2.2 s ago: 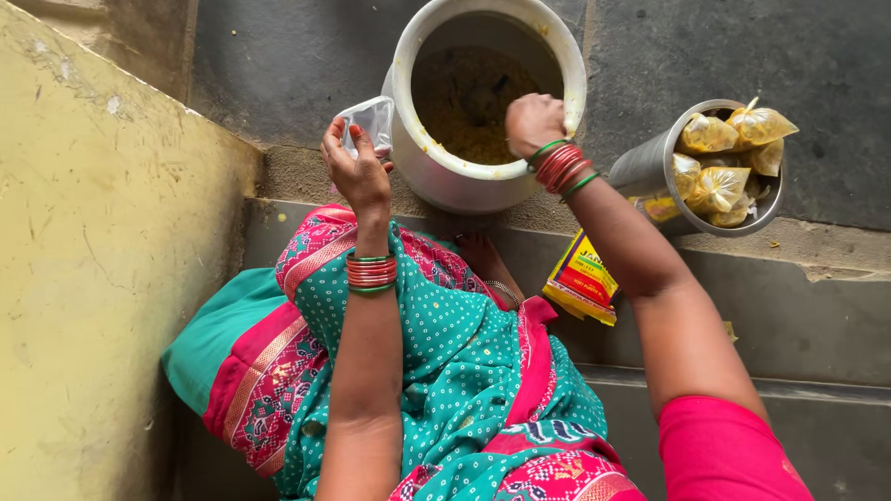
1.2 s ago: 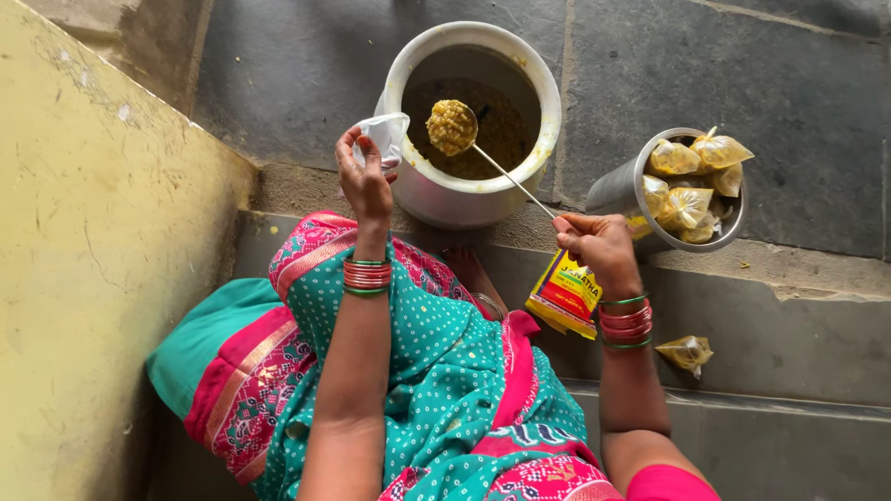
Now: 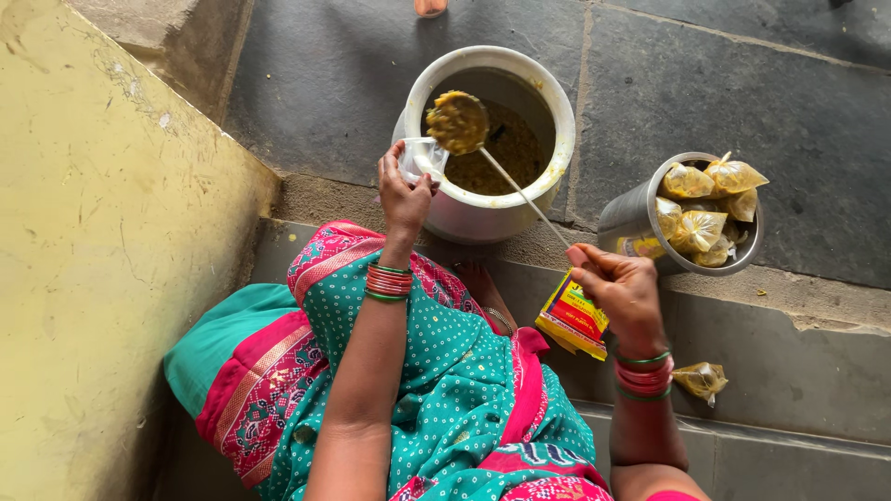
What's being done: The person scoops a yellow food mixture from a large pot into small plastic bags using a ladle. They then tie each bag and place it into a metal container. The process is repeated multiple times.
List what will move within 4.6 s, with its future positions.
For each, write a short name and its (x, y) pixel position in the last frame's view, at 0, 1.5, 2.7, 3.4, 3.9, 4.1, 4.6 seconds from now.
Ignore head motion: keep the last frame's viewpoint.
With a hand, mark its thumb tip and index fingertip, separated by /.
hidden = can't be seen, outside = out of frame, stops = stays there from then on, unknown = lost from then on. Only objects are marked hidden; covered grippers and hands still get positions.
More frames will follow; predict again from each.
long-handled steel ladle: (498, 168) (481, 173) (510, 181) (503, 166) stops
small clear plastic bag: (423, 160) (408, 161) (478, 228) (509, 264) (546, 271) (542, 285) (534, 274)
left hand: (428, 172)/(400, 139) (422, 170)/(383, 143) (476, 243)/(474, 197) (480, 248)/(492, 234) (525, 269)/(530, 250) (532, 276)/(539, 265) (523, 259)/(529, 257)
right hand: (574, 270)/(577, 244) (540, 273)/(544, 250) (528, 218)/(518, 214) (542, 251)/(541, 256) (583, 265)/(583, 263) (572, 270)/(572, 274) (564, 278)/(556, 269)

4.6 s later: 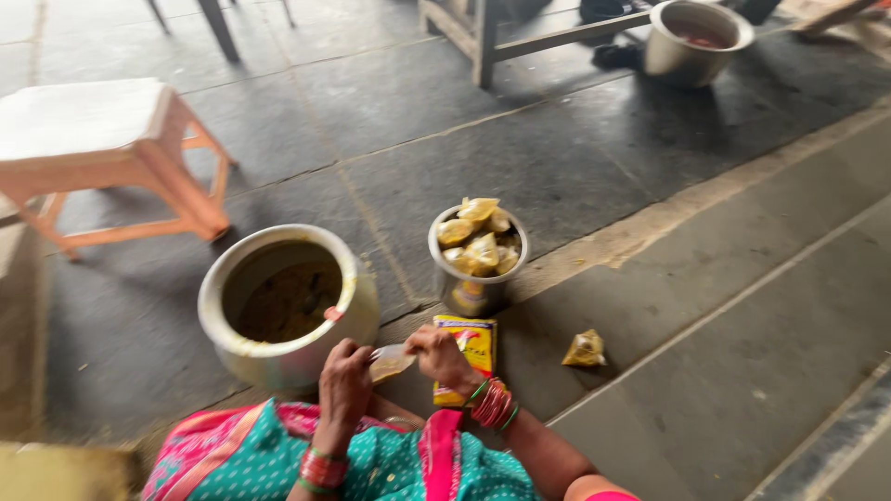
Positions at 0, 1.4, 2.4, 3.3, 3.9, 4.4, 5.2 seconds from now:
small clear plastic bag: (390, 363) (417, 325) (393, 329) (409, 347) (385, 355) (407, 362) (423, 370)
left hand: (370, 358)/(373, 353) (401, 343)/(410, 333) (384, 327)/(391, 343) (399, 355)/(408, 353) (379, 334)/(384, 336) (406, 345)/(412, 342) (410, 361)/(407, 356)
right hand: (419, 349)/(407, 347) (444, 334)/(435, 333) (419, 322)/(414, 292) (417, 323)/(412, 321) (406, 357)/(392, 363) (409, 337)/(403, 337) (416, 340)/(409, 340)

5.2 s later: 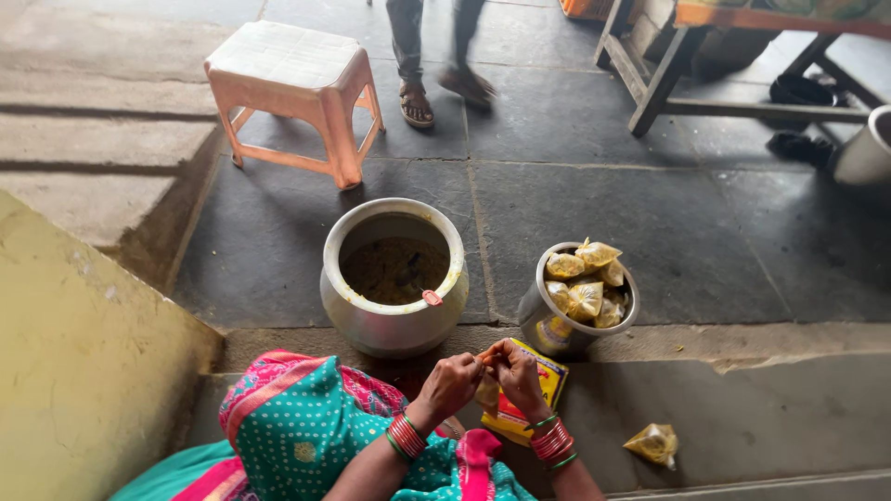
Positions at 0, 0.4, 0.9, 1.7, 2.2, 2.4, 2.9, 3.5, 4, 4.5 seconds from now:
small clear plastic bag: (489, 388) (485, 368) (479, 361) (474, 353) (476, 365) (475, 358) (481, 367) (477, 366) (483, 408) (486, 395)
left hand: (481, 374)/(479, 368) (480, 371)/(479, 359) (480, 360)/(477, 353) (467, 347)/(469, 343) (469, 351)/(471, 349) (466, 352)/(469, 349) (477, 384)/(478, 373) (464, 357)/(473, 364) (482, 388)/(487, 380) (480, 388)/(483, 375)
right hand: (493, 357)/(486, 354) (480, 345)/(476, 343) (478, 370)/(480, 352) (474, 357)/(475, 356) (476, 358)/(472, 357) (472, 367)/(476, 356) (498, 365)/(496, 358) (503, 370)/(497, 364) (498, 378)/(489, 369) (498, 369)/(491, 362)

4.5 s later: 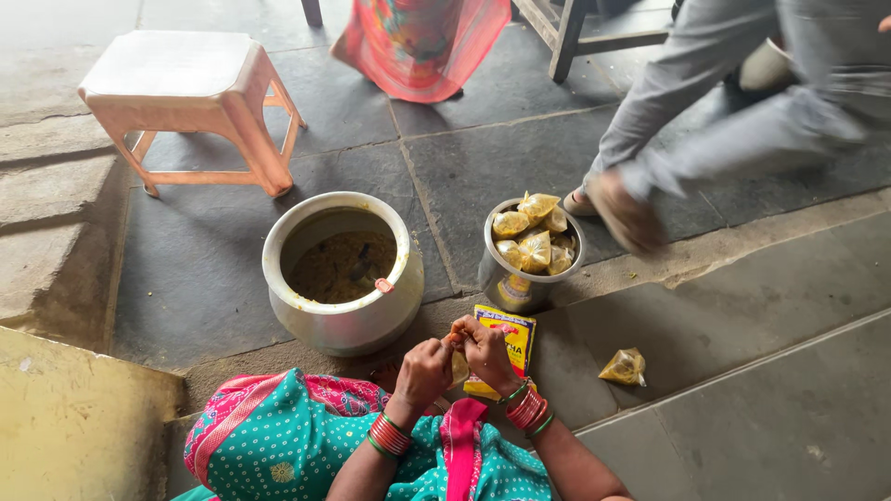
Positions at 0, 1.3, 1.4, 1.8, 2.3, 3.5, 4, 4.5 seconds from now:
small clear plastic bag: (457, 362) (440, 357) (439, 355) (428, 350) (497, 373) (586, 367) stops
left hand: (450, 357)/(450, 344) (442, 341)/(450, 345) (439, 342)/(443, 344) (414, 336)/(419, 328) (431, 370)/(423, 346) (432, 391)/(423, 381) stops
right hand: (464, 335)/(456, 330) (450, 359)/(445, 349) (446, 357)/(444, 347) (449, 346)/(445, 342) (512, 364)/(516, 364) (474, 431)/(484, 386) (475, 399)/(485, 384) (494, 413)/(493, 407)

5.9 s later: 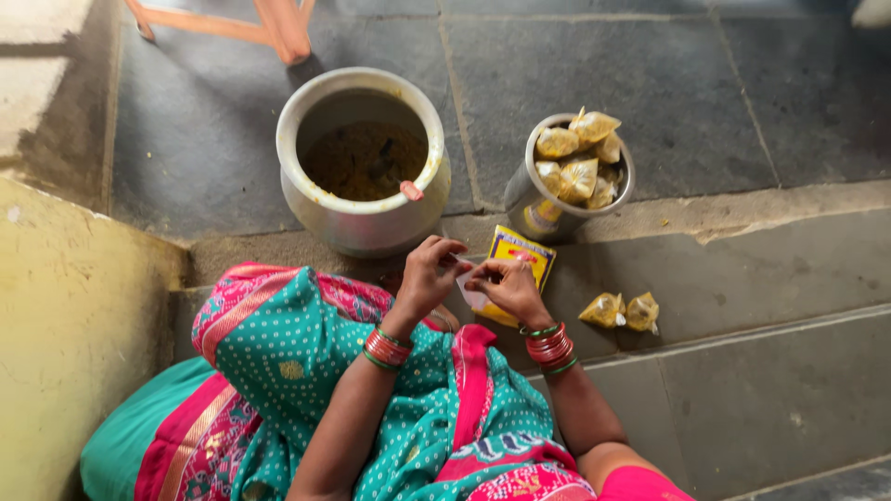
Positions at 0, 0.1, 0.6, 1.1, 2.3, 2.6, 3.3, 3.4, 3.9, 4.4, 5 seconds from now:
long-handled steel ladle: (394, 177) (394, 177) (394, 177) (394, 177) (394, 177) (394, 177) (394, 177) (394, 177) (394, 177) (388, 167) (373, 196)
small clear plastic bag: (472, 283) (472, 271) (461, 248) (455, 251) (454, 245) (452, 260) (448, 240) (444, 244) (396, 233) (313, 207) (305, 203)
left hand: (467, 266)/(462, 246) (472, 269)/(462, 233) (449, 258)/(455, 228) (446, 255)/(452, 239) (425, 247)/(417, 235) (434, 242)/(439, 240) (430, 250)/(427, 234) (422, 250)/(425, 238) (377, 237)/(383, 215) (292, 213)/(290, 207) (279, 213)/(284, 210)
right hand: (470, 285)/(474, 279) (468, 276)/(477, 271) (461, 262)/(471, 258) (474, 247)/(482, 246) (488, 239)/(491, 226) (480, 248)/(483, 238) (489, 247)/(498, 237) (487, 247)/(495, 239) (454, 218)/(452, 204) (409, 180)/(416, 180) (396, 188)/(404, 197)

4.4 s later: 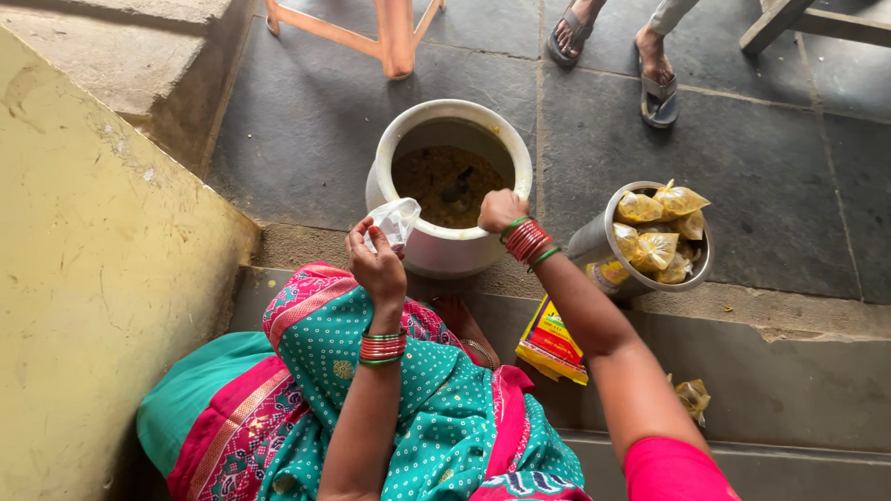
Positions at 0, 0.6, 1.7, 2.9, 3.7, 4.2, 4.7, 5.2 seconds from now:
long-handled steel ladle: (471, 199) (450, 224) (483, 224) (455, 220) (449, 220) (480, 199) (461, 212) (461, 212)
small clear plastic bag: (394, 223) (385, 216) (387, 201) (399, 211) (401, 203) (404, 207) (471, 273) (489, 306)
left hand: (374, 225)/(373, 218) (359, 221)/(364, 218) (388, 206)/(368, 202) (425, 208)/(386, 180) (415, 206)/(374, 182) (418, 216)/(380, 185) (462, 291)/(471, 246) (481, 312)/(496, 280)
right hand: (484, 213)/(489, 214) (470, 219)/(475, 229) (543, 263)/(539, 264) (535, 299)/(532, 277) (533, 303)/(533, 282) (519, 235)/(508, 229) (503, 254)/(487, 251) (503, 307)/(501, 295)

